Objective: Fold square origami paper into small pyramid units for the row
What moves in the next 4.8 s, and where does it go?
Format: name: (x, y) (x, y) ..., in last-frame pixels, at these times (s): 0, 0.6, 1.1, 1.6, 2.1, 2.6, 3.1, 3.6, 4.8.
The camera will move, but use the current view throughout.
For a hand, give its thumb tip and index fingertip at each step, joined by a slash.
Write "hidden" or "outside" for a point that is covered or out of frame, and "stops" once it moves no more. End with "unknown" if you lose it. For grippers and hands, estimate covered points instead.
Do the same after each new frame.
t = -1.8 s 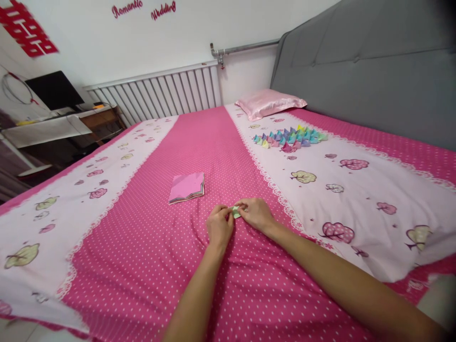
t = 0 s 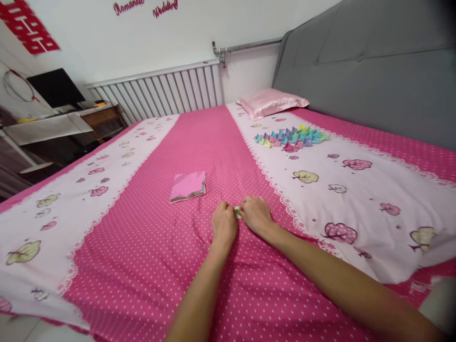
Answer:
light green origami paper: (237, 212) (238, 213) (238, 208) (237, 210) (236, 210) (231, 201) (224, 211) (232, 210) (241, 200)
left hand: (232, 210)/(235, 215) (232, 210)/(235, 217) (232, 211)/(235, 205) (213, 202)/(218, 200) (221, 204)/(225, 201) (225, 201)/(227, 195) (217, 199)/(228, 198) (230, 201)/(240, 201) (238, 207)/(241, 199)
right hand: (239, 209)/(243, 213) (243, 209)/(243, 214) (238, 212)/(241, 208) (248, 211)/(241, 206) (245, 211)/(241, 207) (236, 210)/(235, 210) (230, 216)/(232, 215) (232, 215)/(234, 216) (242, 202)/(243, 210)

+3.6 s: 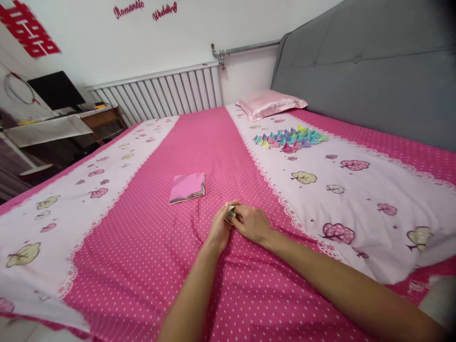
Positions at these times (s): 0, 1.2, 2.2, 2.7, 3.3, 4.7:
light green origami paper: (231, 211) (240, 202) (240, 202) (234, 205) (229, 206) (230, 207)
left hand: (229, 202)/(238, 203) (236, 208)/(240, 200) (239, 210)/(238, 206) (239, 210)/(239, 202) (233, 207)/(235, 204) (236, 208)/(239, 207)
right hand: (231, 216)/(233, 217) (241, 204)/(242, 211) (242, 201)/(238, 205) (239, 207)/(232, 206) (236, 211)/(232, 207) (238, 211)/(238, 213)

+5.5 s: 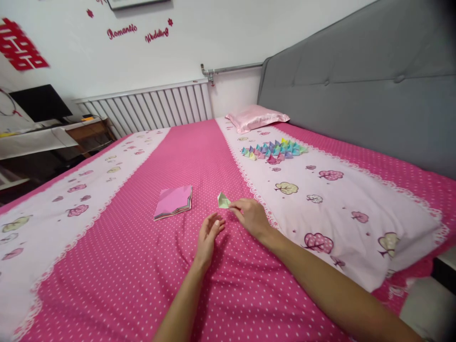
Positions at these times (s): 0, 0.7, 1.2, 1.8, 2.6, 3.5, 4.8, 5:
light green origami paper: (224, 201) (271, 164) (264, 160) stops
left hand: (218, 221)/(218, 214) (230, 225)/(223, 214) (229, 227)/(224, 214) (229, 225)/(224, 214) (224, 234)/(215, 221) (185, 226)/(177, 232) (183, 205)/(184, 203) (174, 203)/(175, 204)
right hand: (232, 208)/(229, 208) (278, 166)/(274, 165) (269, 163)/(267, 162) (273, 169)/(275, 164) (256, 254)/(240, 227) (210, 235)/(207, 230) (212, 231)/(209, 225) (211, 232)/(209, 225)

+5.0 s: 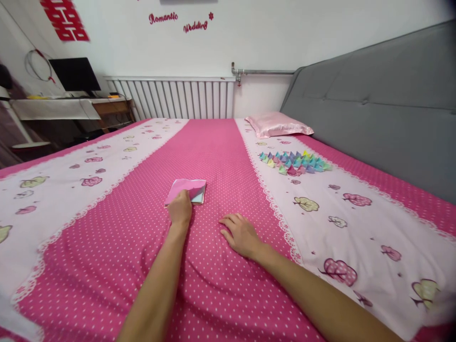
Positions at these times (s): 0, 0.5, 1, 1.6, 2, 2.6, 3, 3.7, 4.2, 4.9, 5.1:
pink square origami paper: (187, 189) (226, 223) (234, 225) (233, 224) (233, 225) (234, 226) (232, 223) (240, 218) (237, 226) stops
left hand: (188, 192)/(187, 193) (245, 238)/(246, 238) (241, 230)/(231, 215) (240, 238)/(235, 216) (242, 240)/(234, 215) (247, 253)/(231, 219) (223, 232)/(233, 230) (212, 214)/(219, 208) (241, 233)/(237, 216) (238, 240)/(234, 218) (237, 240)/(234, 217)
right hand: (222, 230)/(220, 222) (246, 207)/(246, 203) (247, 218)/(248, 201) (219, 234)/(217, 216) (225, 224)/(226, 211) (236, 214)/(240, 200) (245, 209)/(242, 203) (249, 216)/(247, 210) (246, 225)/(247, 213) (218, 234)/(216, 216) (221, 231)/(219, 215)

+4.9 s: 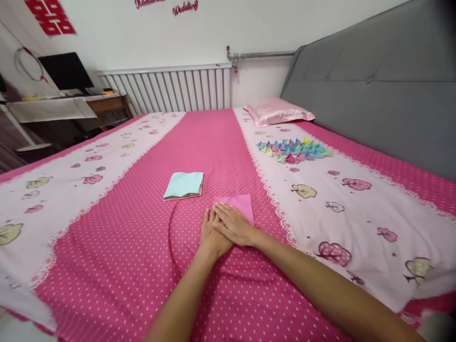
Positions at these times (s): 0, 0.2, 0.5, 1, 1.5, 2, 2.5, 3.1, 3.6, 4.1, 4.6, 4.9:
left hand: (234, 229)/(230, 208) (234, 229)/(231, 208) (237, 229)/(228, 208) (241, 232)/(226, 208) (256, 218)/(249, 202) (240, 213)/(235, 201) (218, 212)/(208, 197) (221, 212)/(221, 210) (223, 211)/(220, 207) (226, 211)/(213, 193) (227, 213)/(222, 202) (226, 211)/(219, 200)
right hand: (214, 224)/(213, 207) (216, 221)/(216, 206) (222, 212)/(224, 200) (233, 225)/(243, 200) (244, 225)/(243, 202) (234, 227)/(243, 200) (237, 220)/(245, 195) (243, 205)/(246, 186) (239, 208)/(239, 194) (245, 200)/(243, 184) (238, 211)/(233, 196) (238, 211)/(234, 195)

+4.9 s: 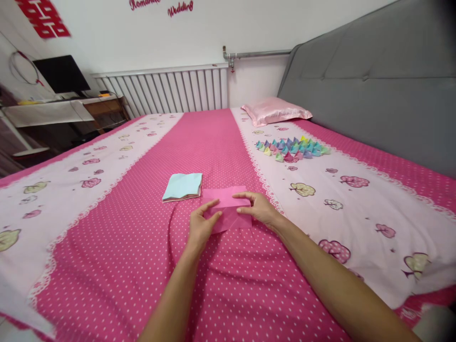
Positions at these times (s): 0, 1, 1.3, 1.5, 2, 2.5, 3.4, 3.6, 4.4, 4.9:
pink square origami paper: (226, 208) (227, 213) (227, 215) (230, 215) (232, 226) (234, 241) (236, 238) (239, 228) (243, 211) (234, 207)
left hand: (225, 212)/(218, 200) (214, 204)/(212, 204) (226, 213)/(222, 206) (224, 212)/(222, 212) (232, 222)/(229, 226) (237, 224)/(234, 237) (237, 224)/(233, 236) (238, 223)/(234, 235) (231, 216)/(231, 227) (218, 206)/(218, 208)
right hand: (237, 211)/(233, 196) (239, 196)/(238, 194) (238, 198)/(236, 198) (238, 197)/(237, 198) (235, 206)/(234, 207) (232, 215)/(232, 214) (235, 207)/(237, 210) (238, 200)/(240, 203) (252, 185)/(253, 189) (247, 192)/(248, 191)

